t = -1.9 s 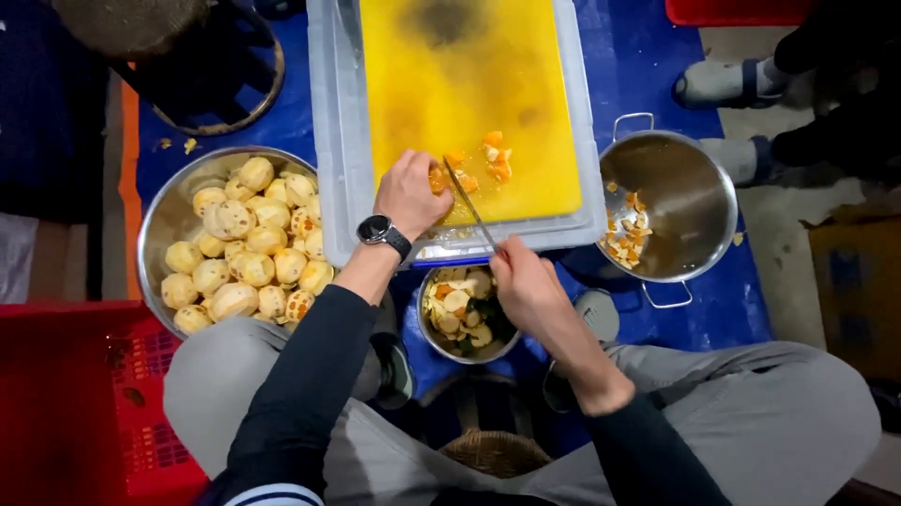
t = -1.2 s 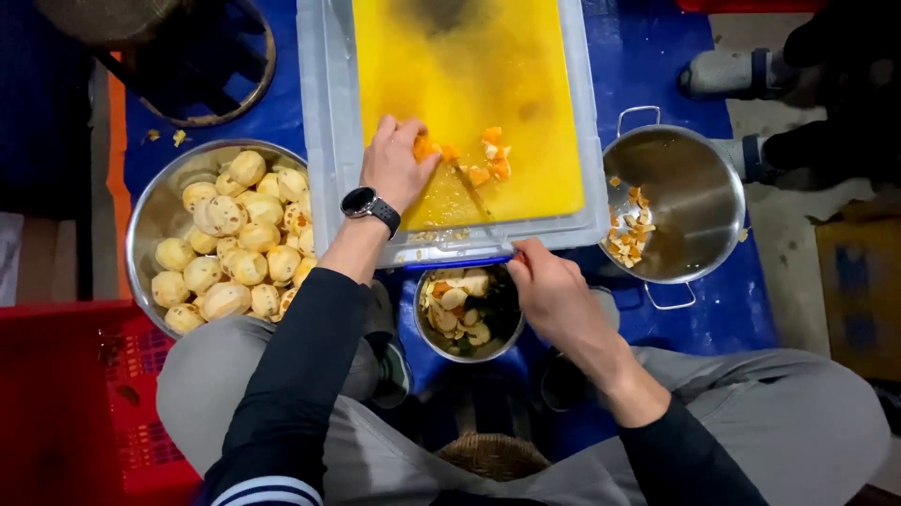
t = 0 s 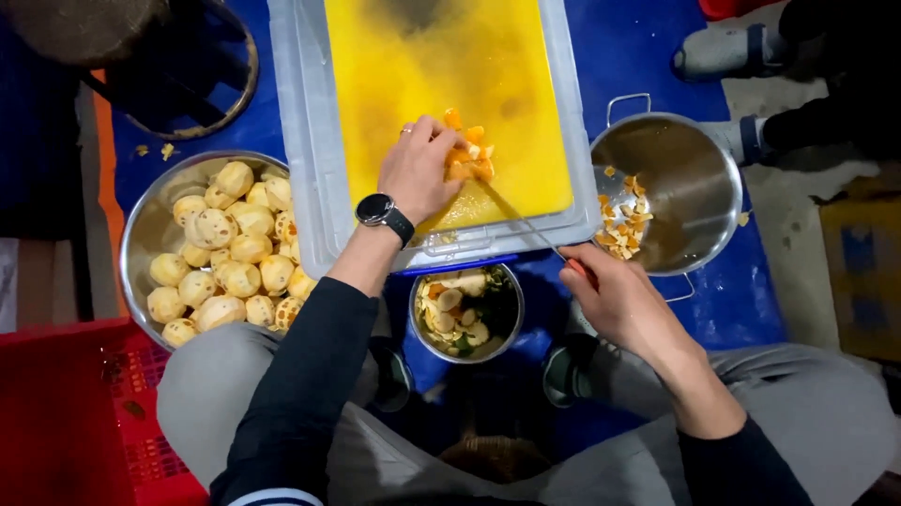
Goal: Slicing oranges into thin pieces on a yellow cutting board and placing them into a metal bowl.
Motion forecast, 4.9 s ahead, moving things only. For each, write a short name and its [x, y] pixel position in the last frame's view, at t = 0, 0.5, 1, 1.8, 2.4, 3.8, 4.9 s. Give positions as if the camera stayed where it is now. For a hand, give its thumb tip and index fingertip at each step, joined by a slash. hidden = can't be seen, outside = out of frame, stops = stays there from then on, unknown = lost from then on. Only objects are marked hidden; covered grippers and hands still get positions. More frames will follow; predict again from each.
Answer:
red-handled kitchen knife: [543, 240] [489, 284] [545, 240] [520, 250] [487, 269] [500, 260] [588, 226]
left hand: [458, 177]/[460, 149] [425, 173]/[417, 139] [413, 151]/[420, 127] [433, 140]/[437, 124] [399, 204]/[402, 192] [408, 202]/[402, 195] [464, 144]/[459, 130]
right hand: [560, 276]/[551, 256] [514, 313]/[500, 296] [563, 283]/[554, 258] [528, 268]/[519, 257] [502, 291]/[493, 279] [510, 287]/[506, 273] [601, 264]/[597, 236]

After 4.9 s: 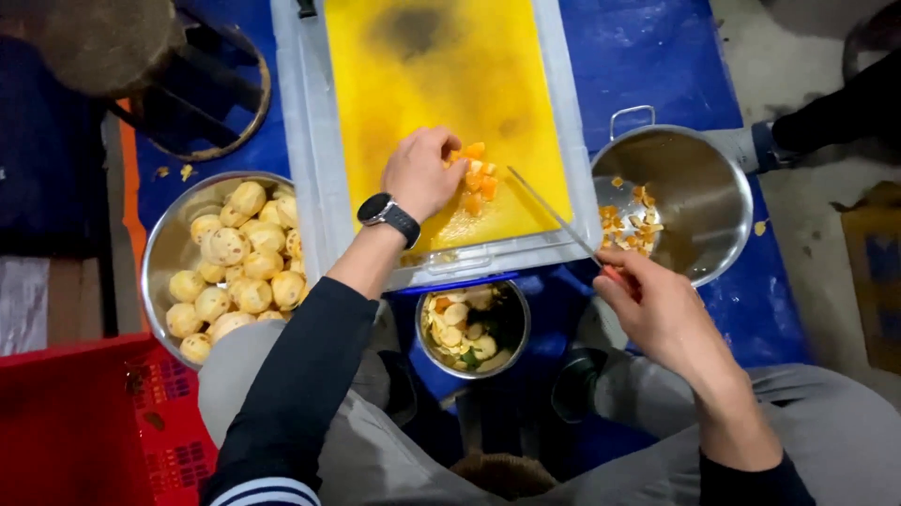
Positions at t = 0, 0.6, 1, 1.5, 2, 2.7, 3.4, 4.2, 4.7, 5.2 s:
red-handled kitchen knife: [583, 246] [583, 250] [560, 247] [561, 247] [576, 252] [569, 249] [546, 276] [553, 265] stops
left hand: [461, 164]/[455, 150] [467, 133]/[461, 130] [459, 171]/[461, 155] [468, 167]/[469, 167] [459, 152]/[462, 157] [411, 160]/[417, 161] [428, 222]/[413, 183] [472, 189]/[468, 179] [476, 180]/[476, 173] [463, 182]/[463, 179]
right hand: [595, 284]/[592, 255] [593, 289]/[593, 261] [569, 275]/[566, 252] [570, 274]/[567, 255] [584, 280]/[579, 256] [577, 279]/[574, 256] [562, 303]/[557, 285] [566, 280]/[553, 268] stops

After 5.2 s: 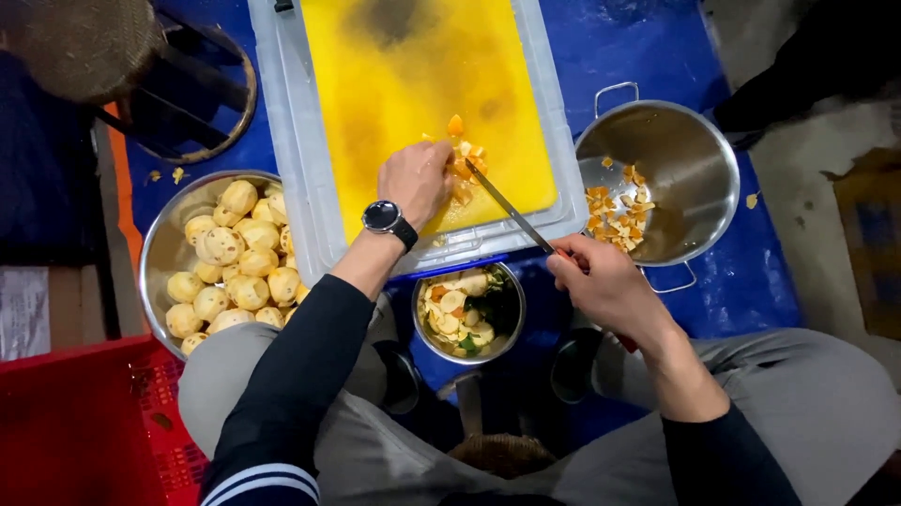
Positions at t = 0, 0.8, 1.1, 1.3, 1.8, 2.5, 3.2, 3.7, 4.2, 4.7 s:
red-handled kitchen knife: [542, 243] [547, 258] [539, 222] [540, 201] [508, 211] [488, 227] [701, 243] [661, 210] [492, 246] [655, 243]
pile of chopped orange pieces: [466, 160] [451, 159] [461, 162] [464, 156] [467, 143] [449, 131] [635, 199] [613, 219] stops
left hand: [447, 168]/[447, 165] [426, 209]/[402, 170] [453, 178]/[436, 151] [457, 148]/[428, 108] [476, 134]/[463, 114] [462, 123]/[457, 110] [637, 173]/[642, 161] [621, 147]/[625, 125] [443, 164]/[442, 151] [607, 140]/[611, 135]
right hand: [553, 260]/[543, 250] [560, 276]/[554, 264] [544, 239]/[539, 226] [548, 216]/[547, 204] [516, 220]/[510, 214] [495, 225]/[482, 225] [708, 247]/[695, 246] [663, 227]/[658, 220] [502, 251]/[491, 251] [663, 256]/[650, 240]

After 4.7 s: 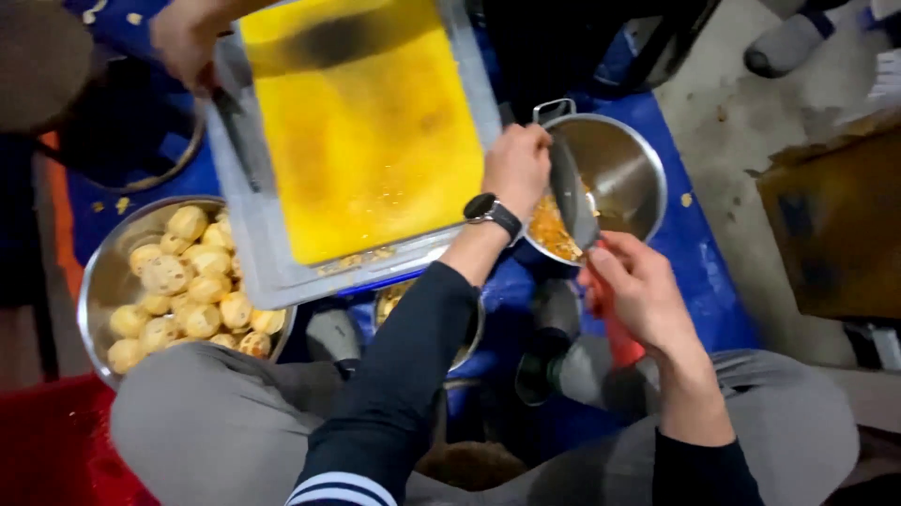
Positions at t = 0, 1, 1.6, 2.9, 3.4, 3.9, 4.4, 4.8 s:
red-handled kitchen knife: [588, 240] [599, 260] [484, 194] [407, 216] [403, 211] [400, 232] [418, 234] [418, 234]
left hand: [542, 148]/[545, 144] [569, 215]/[569, 202] [398, 204]/[398, 174] [253, 254]/[232, 220] [250, 253]/[231, 219] [331, 238]/[353, 200] [369, 235]/[381, 186] [372, 236]/[379, 210]
right hand: [595, 251]/[584, 238] [597, 262]/[599, 265] [492, 226]/[494, 210] [414, 227]/[417, 232] [415, 241]/[416, 212] [410, 249]/[406, 232] [431, 254]/[425, 234] [433, 253]/[424, 235]

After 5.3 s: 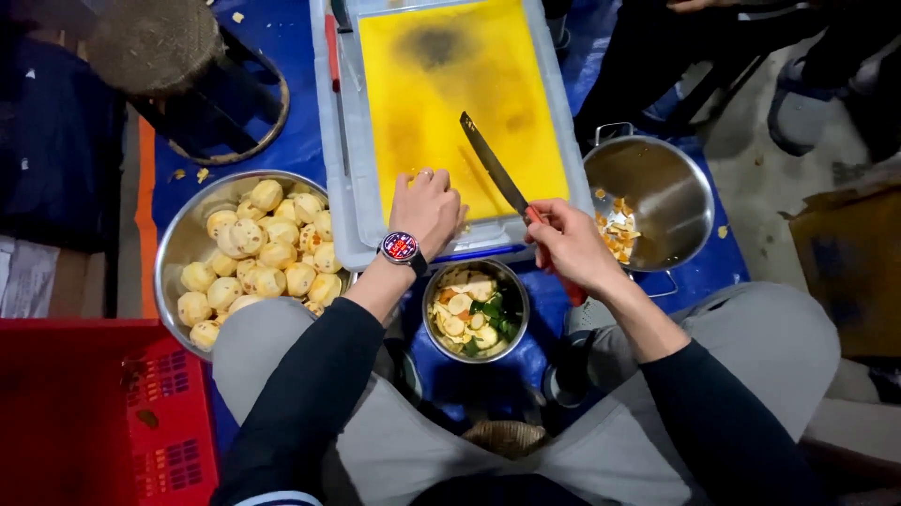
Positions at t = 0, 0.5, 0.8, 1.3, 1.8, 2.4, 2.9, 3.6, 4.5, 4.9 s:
red-handled kitchen knife: [522, 208] [546, 223] [537, 229] [527, 218] [543, 188] [582, 212] outside outside outside outside
left hand: [462, 208]/[449, 207] [464, 221]/[459, 217] [469, 218]/[495, 181] [448, 231]/[445, 228] [485, 184]/[460, 196] [497, 217]/[476, 233] [722, 261]/[688, 258] outside outside outside
right hand: [533, 224]/[527, 210] [560, 238]/[552, 220] [548, 244]/[537, 229] [542, 232]/[528, 218] [554, 193]/[544, 188] [596, 235]/[589, 240] outside outside outside outside

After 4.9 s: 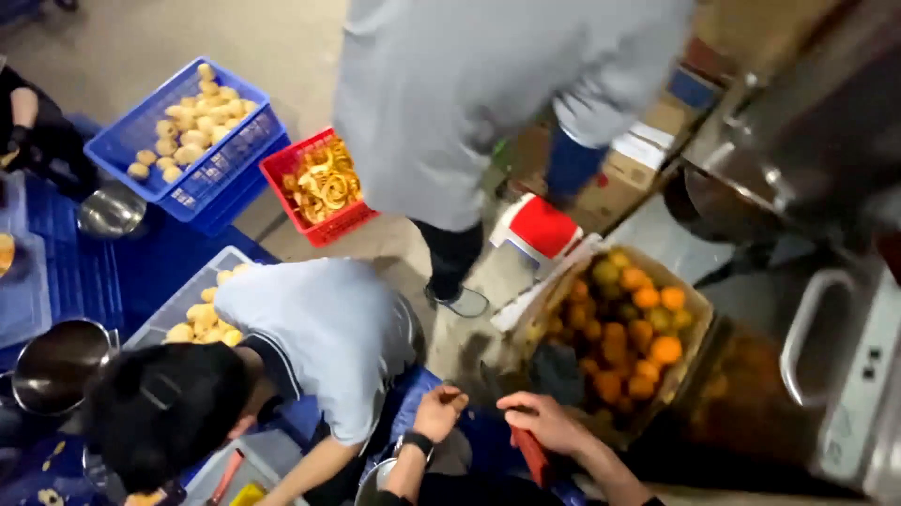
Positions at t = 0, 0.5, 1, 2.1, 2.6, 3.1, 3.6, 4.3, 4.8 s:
red-handled kitchen knife: [514, 419] [415, 282] [393, 248] [361, 55] outside outside outside outside outside
left hand: [466, 396]/[461, 394] [351, 280]/[350, 279] [304, 228]/[304, 229] [316, 104]/[312, 113] outside/[373, 5] outside outside outside outside
right hand: [507, 416]/[496, 408] [407, 272]/[408, 281] [386, 241]/[373, 240] [360, 49]/[361, 49] outside outside outside outside outside

